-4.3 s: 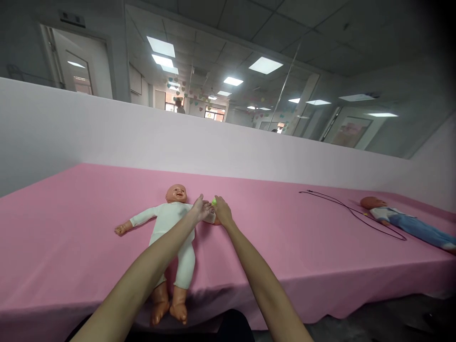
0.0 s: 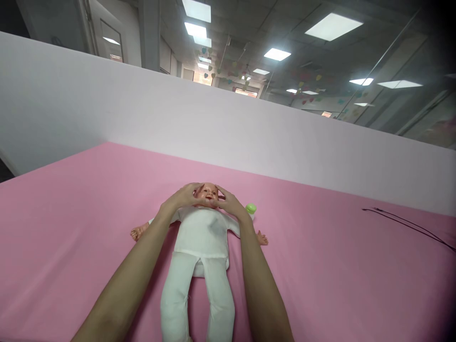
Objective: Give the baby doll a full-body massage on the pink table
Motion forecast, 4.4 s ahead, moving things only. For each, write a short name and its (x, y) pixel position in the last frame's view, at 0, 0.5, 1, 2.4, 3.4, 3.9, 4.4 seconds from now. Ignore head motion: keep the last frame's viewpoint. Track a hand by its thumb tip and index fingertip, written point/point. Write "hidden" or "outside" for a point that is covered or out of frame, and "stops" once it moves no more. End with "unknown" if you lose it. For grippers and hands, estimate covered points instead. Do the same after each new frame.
right hand: (209, 199)/(211, 185) (212, 209)/(213, 185) (212, 207)/(214, 185) (243, 238)/(243, 229) (248, 238)/(247, 231) (254, 236)/(254, 230) (246, 239)/(248, 227)

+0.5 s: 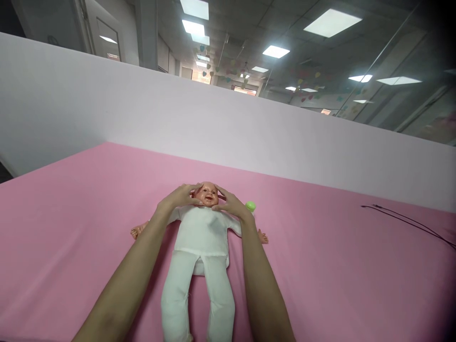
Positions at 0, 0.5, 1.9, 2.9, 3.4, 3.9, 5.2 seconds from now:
right hand: (211, 208)/(212, 184) (212, 205)/(213, 184) (243, 236)/(243, 227) (248, 236)/(247, 229) (254, 234)/(254, 228) (246, 237)/(248, 225) (252, 233)/(250, 228)

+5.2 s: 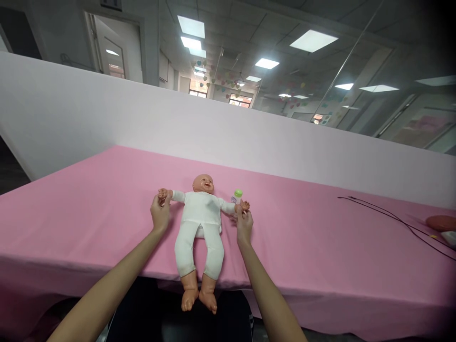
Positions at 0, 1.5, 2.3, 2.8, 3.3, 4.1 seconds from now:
baby doll in white onesie: (201, 214) (201, 214) (203, 215) (185, 229) (200, 214) (200, 214)
left hand: (169, 195)/(168, 196) (168, 195)/(167, 196) (177, 201)/(177, 197) unknown
right hand: (238, 206)/(238, 206) (240, 206)/(239, 209) (230, 209)/(232, 206) (227, 212)/(227, 216) (233, 207)/(235, 207) (241, 207)/(241, 207)

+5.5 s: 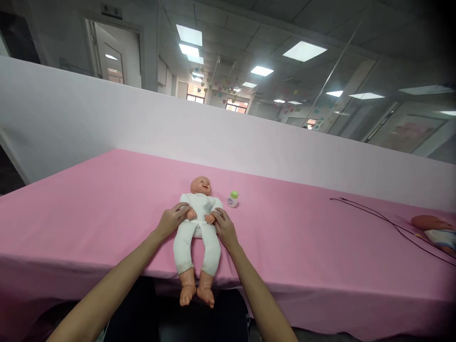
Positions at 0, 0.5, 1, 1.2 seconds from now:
left hand: (186, 215)/(190, 211) (156, 196)/(153, 194) (153, 200)/(146, 196) (163, 210)/(155, 202)

